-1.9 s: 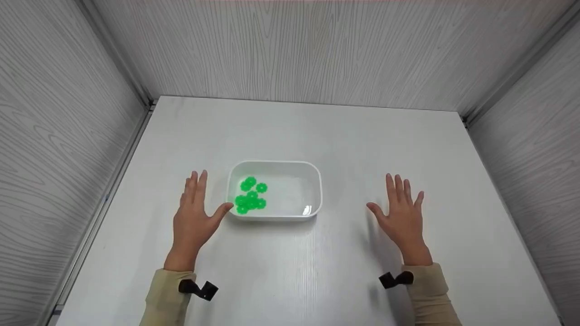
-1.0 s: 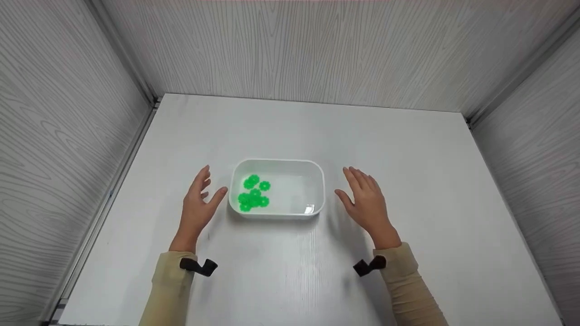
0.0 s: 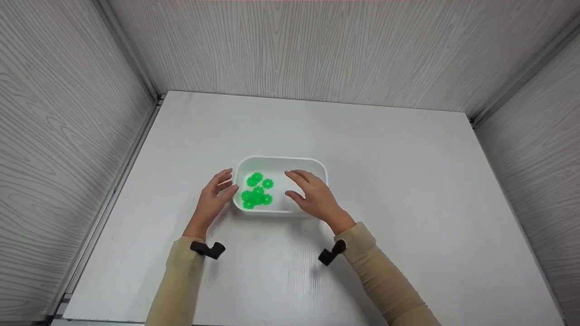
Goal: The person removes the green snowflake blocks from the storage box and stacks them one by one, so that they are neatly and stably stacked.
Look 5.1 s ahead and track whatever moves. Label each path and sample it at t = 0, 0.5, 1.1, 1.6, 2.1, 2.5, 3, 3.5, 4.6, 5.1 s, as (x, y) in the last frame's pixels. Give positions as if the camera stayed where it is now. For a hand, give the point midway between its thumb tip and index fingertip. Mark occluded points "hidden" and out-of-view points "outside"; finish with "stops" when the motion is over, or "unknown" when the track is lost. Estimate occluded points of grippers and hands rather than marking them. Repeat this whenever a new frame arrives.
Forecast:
green snowflake block: (258, 198) (258, 198) (258, 198) (258, 198) (257, 198) (257, 198) (258, 195) (263, 190) (299, 178) (322, 176)
right hand: (282, 178) (270, 178) (258, 187) (255, 194) (255, 196) (254, 196) (254, 193) (258, 188) (295, 177) (318, 172)

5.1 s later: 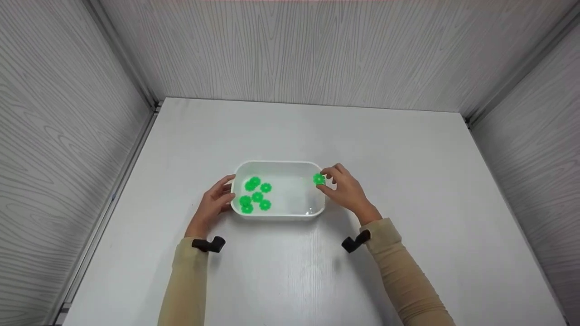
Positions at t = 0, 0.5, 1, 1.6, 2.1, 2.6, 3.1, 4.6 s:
green snowflake block: (319, 179) (341, 182) (359, 190) (366, 198) (368, 202) stops
right hand: (315, 176) (338, 179) (355, 187) (363, 195) (366, 198) (365, 199) (367, 198) (316, 181)

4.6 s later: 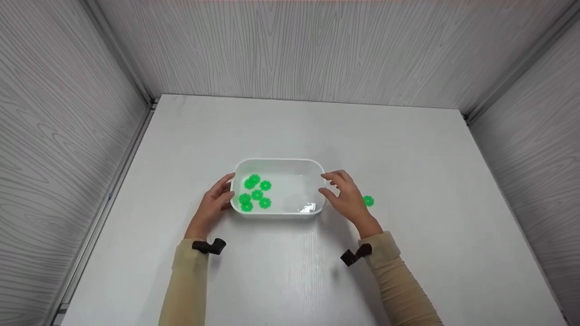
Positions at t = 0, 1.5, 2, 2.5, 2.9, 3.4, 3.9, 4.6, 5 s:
green snowflake block: (265, 203) (265, 203) (265, 203) (265, 203) (264, 202) (263, 203) (263, 199) (272, 192) (275, 192)
right hand: (317, 179) (267, 188) (262, 194) (261, 199) (261, 201) (261, 200) (261, 197) (269, 190) (271, 189)

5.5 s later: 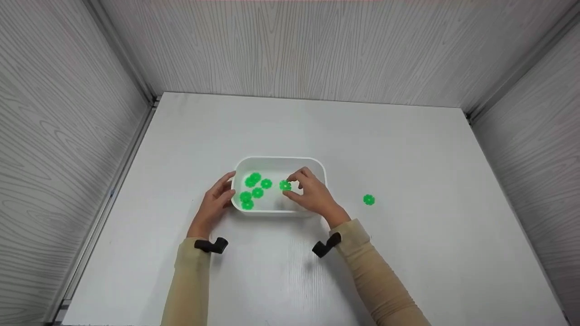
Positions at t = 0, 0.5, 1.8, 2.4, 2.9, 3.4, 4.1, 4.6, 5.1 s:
green snowflake block: (285, 186) (295, 181) (332, 184) (347, 195) (359, 200) (368, 200) stops
right hand: (282, 184) (292, 178) (328, 182) (343, 192) (355, 197) (364, 200) (366, 196) stops

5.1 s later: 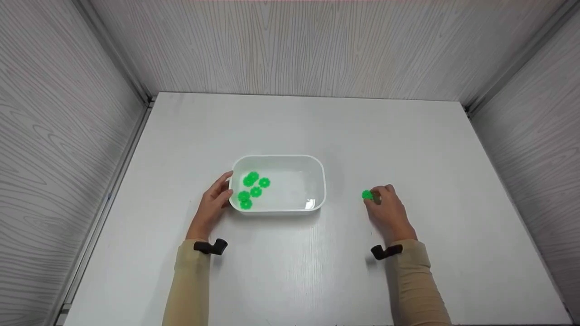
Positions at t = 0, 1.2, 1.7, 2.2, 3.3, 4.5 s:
right hand: (364, 191) (360, 187) (350, 185) (338, 180) (308, 172) (268, 181)

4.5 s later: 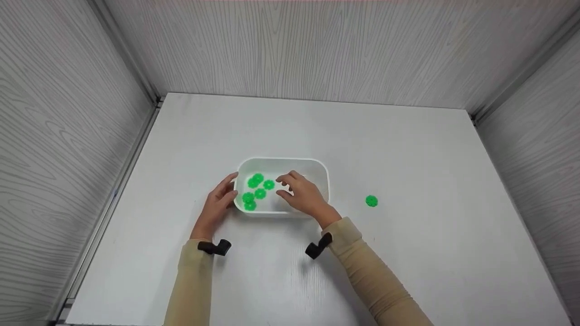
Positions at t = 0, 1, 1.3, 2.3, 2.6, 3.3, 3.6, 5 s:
green snowflake block: (269, 185) (269, 185) (269, 185) (268, 184) (268, 185) (269, 186) (270, 187) (283, 184)

